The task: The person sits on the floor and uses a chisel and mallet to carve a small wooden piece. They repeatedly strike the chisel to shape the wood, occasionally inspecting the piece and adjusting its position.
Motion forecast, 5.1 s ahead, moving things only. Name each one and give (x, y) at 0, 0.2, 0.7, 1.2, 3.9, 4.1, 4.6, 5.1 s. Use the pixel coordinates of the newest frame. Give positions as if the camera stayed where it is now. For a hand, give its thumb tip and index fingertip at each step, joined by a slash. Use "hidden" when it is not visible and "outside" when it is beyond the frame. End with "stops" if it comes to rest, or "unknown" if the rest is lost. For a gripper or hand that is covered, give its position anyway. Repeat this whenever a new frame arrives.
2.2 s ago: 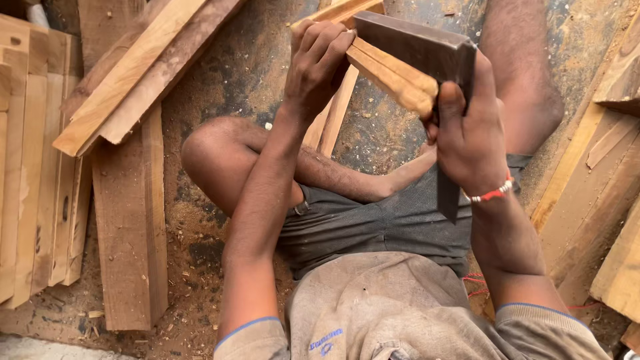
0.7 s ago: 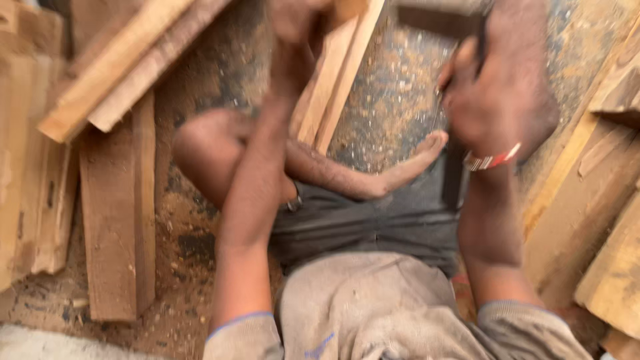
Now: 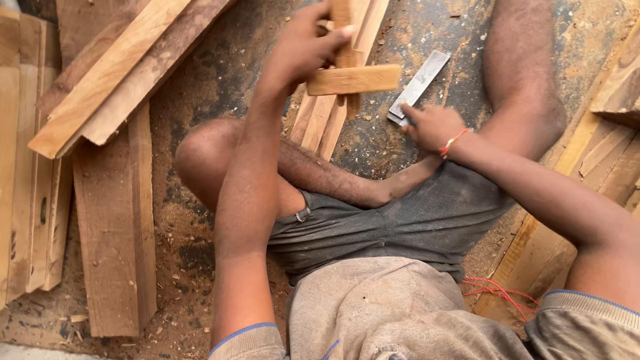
wooden marking gauge: (352, 78) (364, 98) (381, 94) (401, 41) (457, 0) outside (378, 0) (349, 26)
steel try square: (412, 98) (426, 129) stops
left hand: (350, 31)/(346, 17) (381, 50)/(378, 39) (387, 15)/(380, 25) (375, 49)/(372, 34) (358, 56)/(336, 32) (367, 29)/(342, 3) (360, 12)/outside (335, 17)/outside
right hand: (405, 120)/(402, 96) (414, 70)/(400, 63) (399, 73)/(390, 63) (431, 54)/(413, 38) outside outside outside (361, 128)/(351, 108)

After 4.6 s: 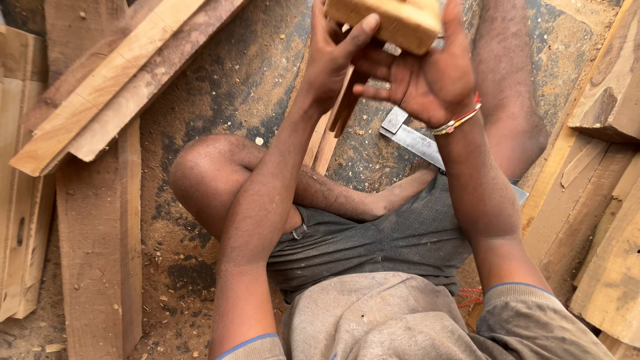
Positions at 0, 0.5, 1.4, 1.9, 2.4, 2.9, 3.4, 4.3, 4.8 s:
wooden marking gauge: (385, 22) (356, 45) (317, 19) (304, 7) outside outside outside outside outside
steel try square: (418, 142) (418, 142) (435, 153) (436, 147) (547, 112) (453, 151) (440, 136) (477, 155) (461, 137)
left hand: (369, 33)/outside (345, 37)/(338, 7) (351, 43)/(352, 15) (232, 37)/outside outside outside outside outside outside
right hand: (468, 8)/(386, 20) (364, 142)/(353, 122) (380, 156)/(389, 113) (403, 121)/(399, 94) (539, 134)/(585, 97) (478, 200)/(519, 167) (454, 199)/(483, 167) (515, 223)/(551, 187) (489, 200)/(525, 166)

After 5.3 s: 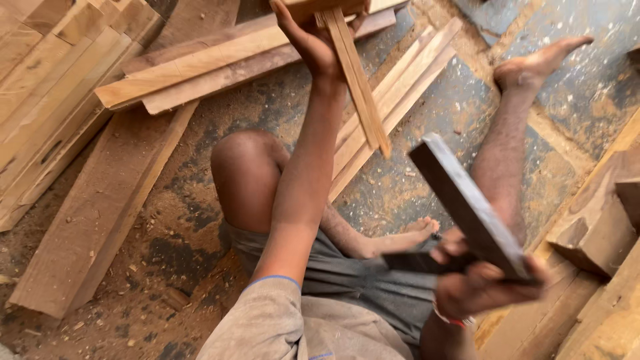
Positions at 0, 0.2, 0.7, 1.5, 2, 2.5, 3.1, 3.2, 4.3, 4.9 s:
wooden marking gauge: (335, 22) (370, 27) (436, 91) (433, 91) (438, 76) (414, 57) (385, 269) (352, 312) (317, 233) (349, 192)
steel try square: (478, 228) (568, 214) (595, 158) (611, 147) (633, 151) (608, 173) (561, 319) (519, 315) (421, 201) (421, 201)
left hand: (280, 16)/outside (316, 22)/outside (419, 134)/(440, 20) (430, 135)/(435, 8) (430, 131)/(427, 7) (410, 110)/(407, 14) (365, 311)/(407, 250) (343, 358)/(371, 290) (340, 249)/(302, 217) (371, 195)/(325, 163)
right hand: (507, 265)/(542, 248) (579, 259)/(611, 232) (611, 211)/outside (609, 190)/outside (624, 184)/outside (634, 211)/outside (609, 353)/(566, 325) (563, 336)/(539, 315) (403, 123)/(409, 115) (368, 127)/(372, 115)

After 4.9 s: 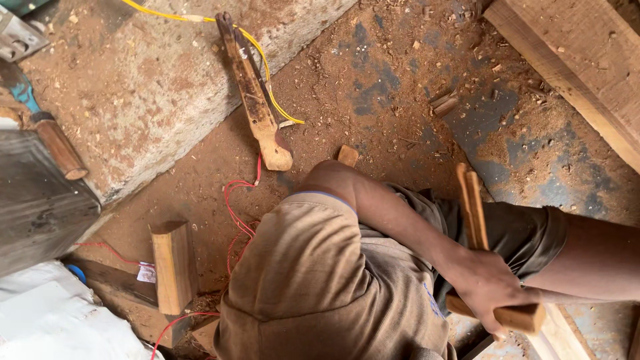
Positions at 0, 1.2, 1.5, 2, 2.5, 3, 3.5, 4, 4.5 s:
wooden marking gauge: (495, 308) hidden hidden hidden outside outside outside outside outside
wood-handled chisel with blue neck: (40, 118) (40, 118) (22, 103) (179, 206) (343, 315) outside outside outside outside
left hand: (497, 335)/(532, 296) (413, 279)/(422, 276) (411, 270)/(420, 267) (419, 281)/(428, 276) outside outside outside outside outside
right hand: (543, 336)/(551, 341) (42, 140)/(24, 139) (55, 114)/(36, 113) (60, 150)/(33, 153) outside (416, 346)/outside (410, 357)/outside (403, 351)/outside (403, 343)/outside

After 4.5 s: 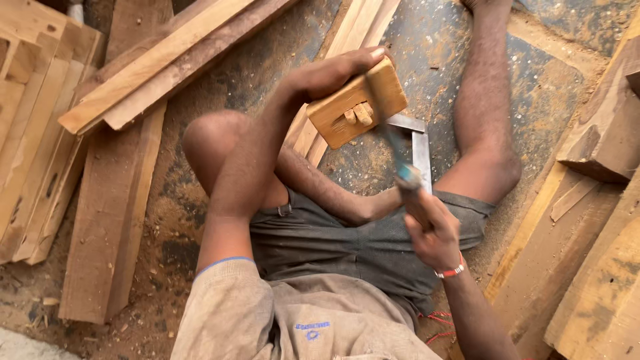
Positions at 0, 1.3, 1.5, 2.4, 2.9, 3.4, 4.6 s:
wooden marking gauge: (357, 104) (372, 135) (355, 217) (337, 269) stops
wood-handled chisel with blue neck: (400, 160) (428, 44) (432, 80) hidden hidden hidden hidden
left hand: (376, 57)/(386, 73) (383, 149)/(348, 81) (368, 234)/(335, 170) (344, 285)/(325, 227) (324, 276)/(319, 245) (334, 284)/(324, 237) (325, 272)/(330, 231)
right hand: (409, 220)/(421, 196) (426, 88)/(449, 54) (417, 112)/(424, 95) (364, 258)/(360, 255) (363, 255)/(358, 248) (358, 263)/(354, 259) (375, 256)/(371, 243)

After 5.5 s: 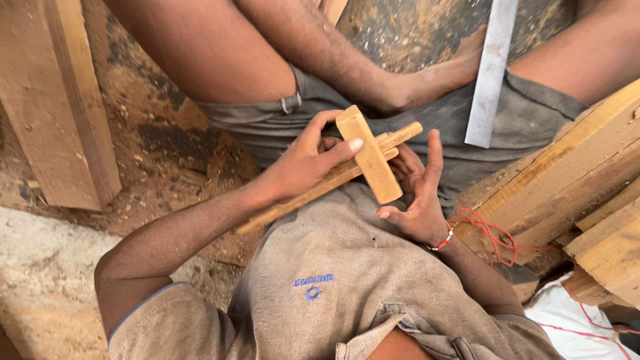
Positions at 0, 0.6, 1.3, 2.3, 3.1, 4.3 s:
wooden marking gauge: (368, 156) (463, 53) (453, 101) outside outside outside
left hand: (358, 144)/(350, 115) (406, 114)/outside (410, 128)/(429, 58) outside outside outside
right hand: (381, 206)/(436, 126) (505, 127)/(499, 71) (533, 105)/(530, 68) outside outside outside

